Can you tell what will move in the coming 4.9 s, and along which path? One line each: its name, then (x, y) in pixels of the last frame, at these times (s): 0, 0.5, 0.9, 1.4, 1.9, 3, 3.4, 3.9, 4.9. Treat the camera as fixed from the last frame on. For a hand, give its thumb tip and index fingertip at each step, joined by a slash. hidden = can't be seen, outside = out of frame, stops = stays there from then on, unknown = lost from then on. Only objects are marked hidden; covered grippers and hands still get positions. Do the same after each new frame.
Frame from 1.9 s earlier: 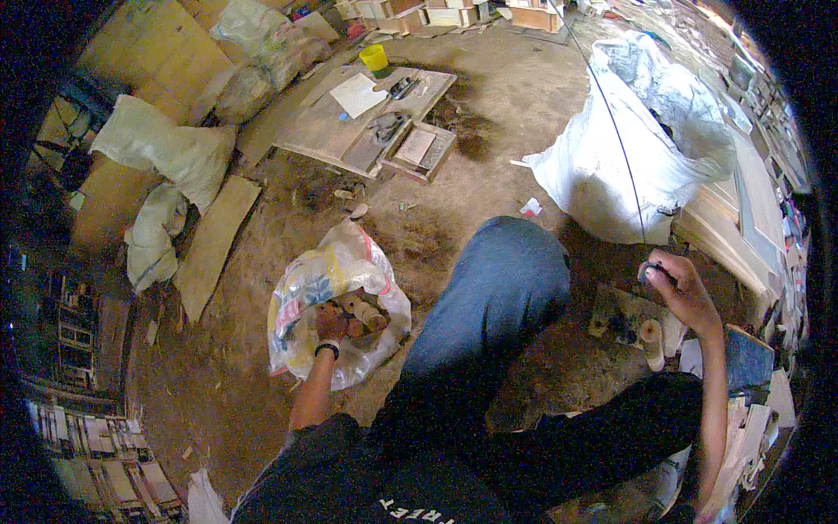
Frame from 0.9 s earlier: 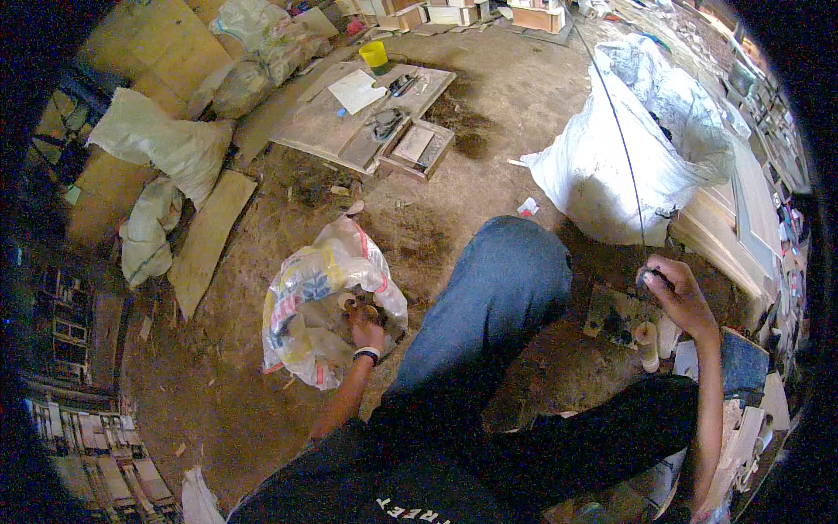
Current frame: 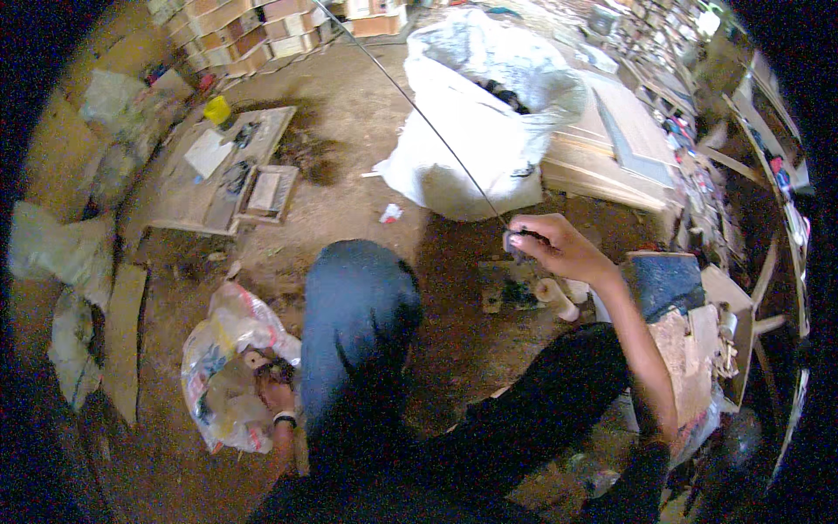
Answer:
thin metal rod threaded with wooden discs: (553, 296) (567, 290) (483, 282) (486, 300) (484, 293) (556, 320) (581, 303) (567, 268) (549, 279)
short stack of wooden discs: (271, 372) (248, 388) (171, 290) (141, 263) (171, 265) hidden hidden hidden hidden
left hand: (279, 374)/(269, 364) (249, 395)/(239, 375) (145, 305)/(158, 258) (148, 273)/(140, 231) (198, 307)/(186, 245) outside (180, 38)/(267, 18) (235, 333)/(243, 335) (281, 341)/(273, 333)
right hand: (515, 243)/(516, 240) (545, 235)/(533, 218) (533, 292)/(514, 286) (537, 333)/(504, 301) (531, 308)/(499, 296) (538, 247)/(527, 228) (543, 248)/(527, 240) (586, 199)/(585, 175) (561, 207)/(560, 182)

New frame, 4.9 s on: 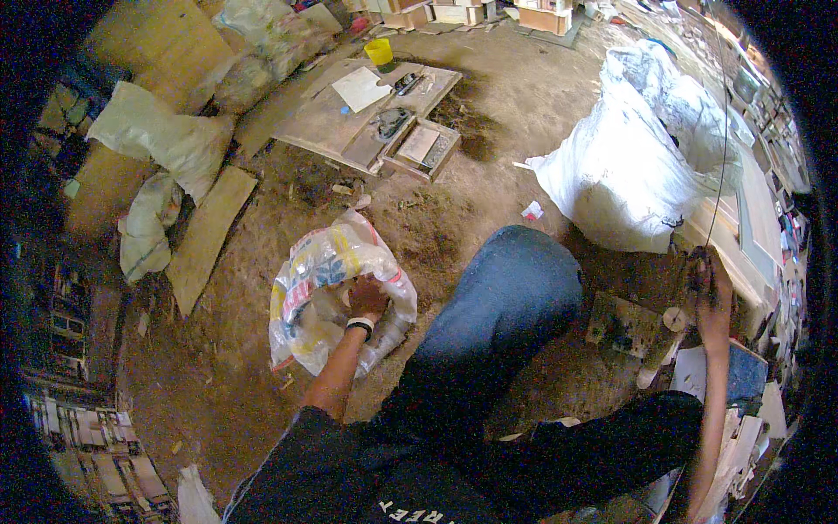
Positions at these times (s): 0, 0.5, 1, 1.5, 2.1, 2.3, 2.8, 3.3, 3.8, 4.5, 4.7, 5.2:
thin metal rod threaded with wooden discs: (669, 334) (670, 335) (679, 336) (707, 326) (698, 312) (701, 310) (691, 305) (701, 296) (683, 275) (689, 290) (692, 294) (697, 297)
left hand: (383, 294)/(377, 282) (358, 300)/(359, 293) (366, 311)/(372, 309) (583, 194)/(583, 196) (726, 284)/(731, 284) (718, 284)/(727, 280) (722, 276)/(727, 272) (728, 266)/(734, 261) (724, 236)/(726, 225) (732, 257)/(737, 250) (735, 263)/(739, 256) (737, 269)/(742, 264)
right hand: (704, 271)/(709, 247) (704, 275)/(707, 251) (709, 282)/(715, 252) (805, 279)/(802, 275) (787, 254)/(780, 250) (787, 250)/(781, 245) (780, 271)/(784, 262) (641, 329)/(652, 326) (638, 315)/(648, 314) (640, 315)/(651, 315) (641, 316)/(653, 316) (664, 307)/(675, 306)

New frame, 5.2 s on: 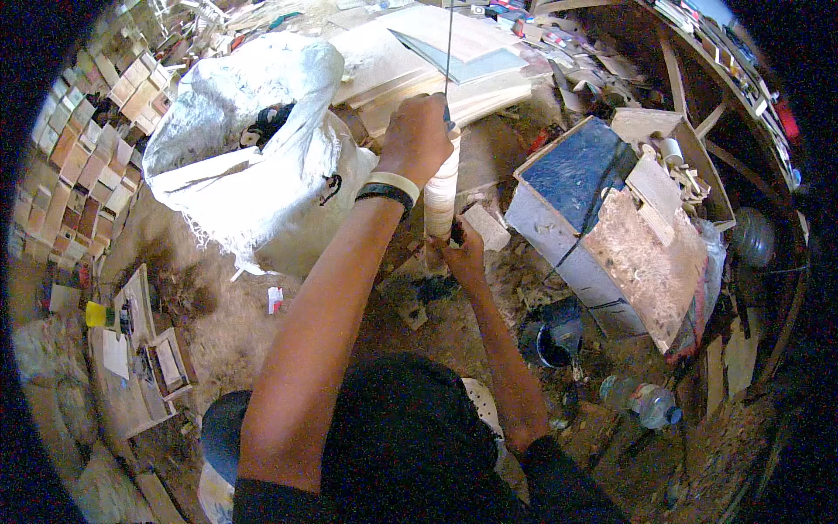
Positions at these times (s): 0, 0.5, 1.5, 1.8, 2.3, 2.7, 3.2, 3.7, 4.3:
thin metal rod threaded with wooden discs: (441, 194) (441, 193) (454, 199) (451, 197) (446, 196) (448, 194) (443, 194) (446, 200) (454, 213)
left hand: (440, 128)/(438, 118) (441, 131)/(441, 109) (461, 137)/(458, 129) (457, 135)/(454, 128) (455, 136)/(446, 126) (452, 139)/(443, 131) (443, 138)/(436, 132) (445, 143)/(436, 136) (455, 148)/(449, 144)
right hand: (432, 233)/(442, 216) (436, 236)/(440, 214) (435, 236)/(444, 217) (435, 235)/(444, 218) (436, 225)/(448, 208) (439, 193)/(448, 173) (429, 192)/(440, 159) (433, 183)/(440, 161) (523, 381)/(545, 367)

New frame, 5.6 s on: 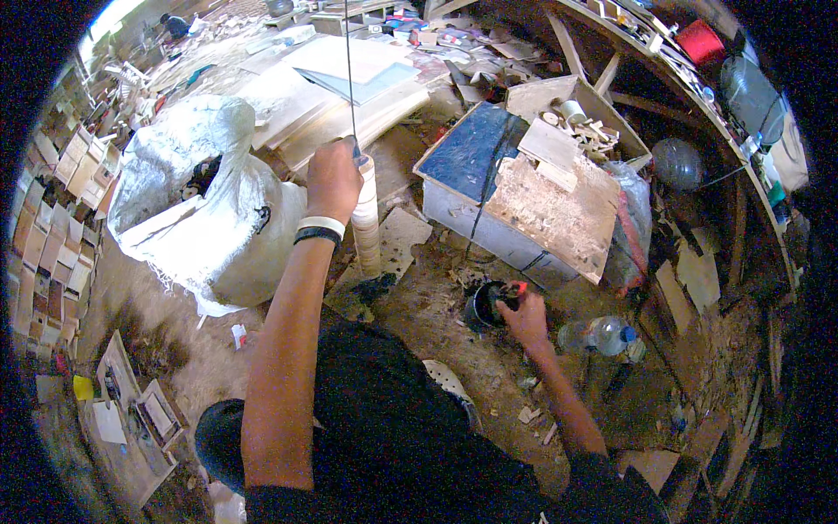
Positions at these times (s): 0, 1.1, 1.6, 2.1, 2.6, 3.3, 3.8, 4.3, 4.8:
wide paintbrush with red-tipped handle: (505, 296) (528, 310) (519, 312) (530, 310) (533, 313) (398, 250) (400, 251) (394, 266) (387, 285)
left hand: (348, 163)/(350, 157) (351, 156)/(344, 152) (356, 160)/(348, 160) (353, 161)/(349, 157) (354, 162)/(348, 160) (363, 156)/(354, 153) (364, 157)/(360, 150) (359, 157)/(353, 153) (349, 154)/(343, 149)
right hand: (498, 304)/(510, 291) (529, 313)/(539, 308) (521, 316)/(535, 313) (524, 312)/(540, 302) (527, 316)/(550, 306) (401, 269)/(405, 258) (406, 262)/(404, 252) (403, 269)/(401, 262) (394, 290)/(390, 282)

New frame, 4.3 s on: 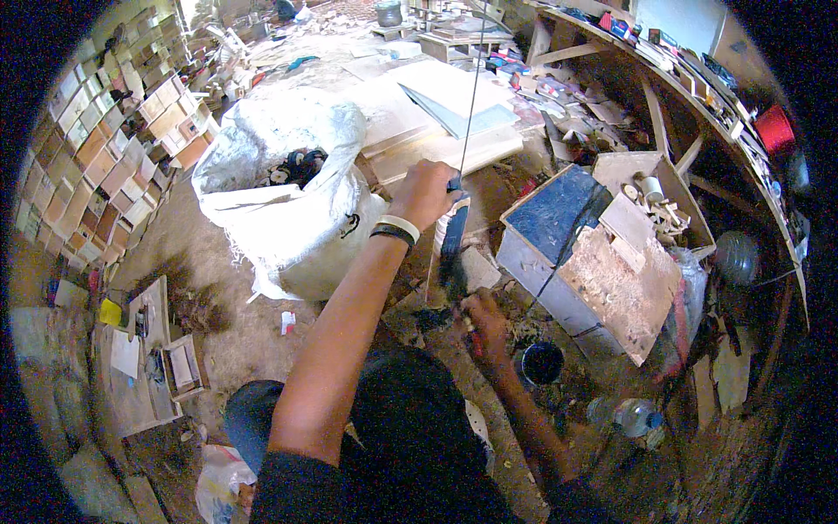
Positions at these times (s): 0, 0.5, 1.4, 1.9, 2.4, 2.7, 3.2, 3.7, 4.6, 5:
thin metal rod threaded with wooden discs: (449, 241) (443, 237) (429, 237) (426, 239) (431, 237) (432, 238) (446, 241) (440, 242) (429, 240) (423, 237)
wide paintbrush with red-tipped handle: (462, 304) (448, 319) (451, 307) (466, 253) (479, 240) (481, 243) (508, 243) (479, 267) (458, 320) (479, 305)
left hand: (455, 193)/(450, 187) (446, 187)/(441, 181) (425, 181)/(419, 176) (419, 182)/(415, 174) (426, 183)/(424, 174) (428, 186)/(424, 177) (448, 190)/(443, 182) (440, 187)/(434, 178) (417, 190)/(402, 186) (419, 184)/(404, 183)
right hand: (469, 309)/(469, 302) (454, 325)/(452, 317) (453, 325)/(452, 308) (469, 273)/(468, 263) (484, 263)/(485, 255) (485, 260)/(487, 248) (500, 248)/(513, 257) (475, 288)/(490, 281) (467, 317)/(480, 315) (465, 312)/(476, 311)

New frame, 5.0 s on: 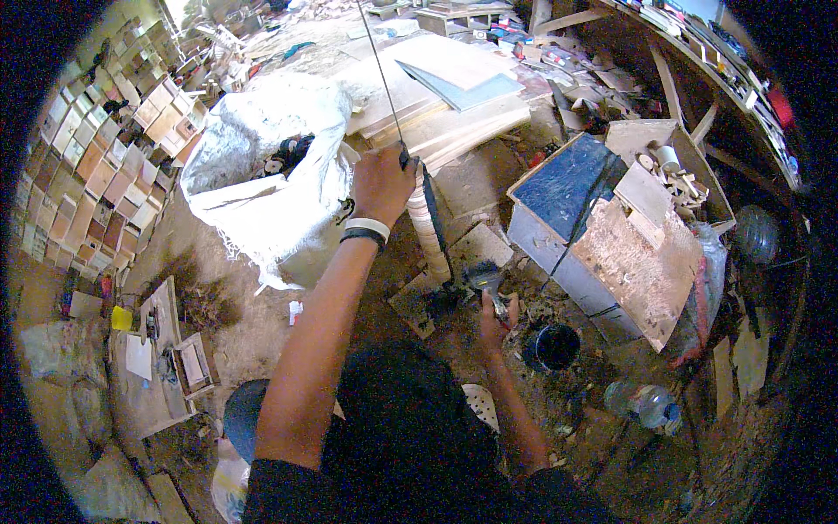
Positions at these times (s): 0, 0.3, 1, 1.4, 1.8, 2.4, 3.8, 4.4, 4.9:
thin metal rod threaded with wooden discs: (424, 217) (425, 217) (431, 218) (432, 218) (423, 221) (423, 221) (437, 224) (441, 217) (443, 227)
wide paintbrush with red-tipped handle: (490, 286) (485, 287) (480, 295) (482, 294) (485, 293) (482, 287) (443, 313) (499, 247) (483, 230)
left hand: (415, 162)/(399, 161) (414, 160)/(399, 160) (425, 158)/(411, 157) (420, 162)/(406, 155) (409, 165)/(395, 157) (403, 171)/(395, 162) (422, 157)/(420, 154) (428, 165)/(429, 148) (446, 174)/(435, 163)
right hand: (475, 294)/(487, 292) (478, 296)/(489, 294) (467, 310)/(476, 311) (464, 307)/(474, 310) (473, 302)/(483, 304) (460, 301)/(470, 300) (441, 317)/(452, 311) (495, 262)/(507, 257) (477, 244)/(496, 253)

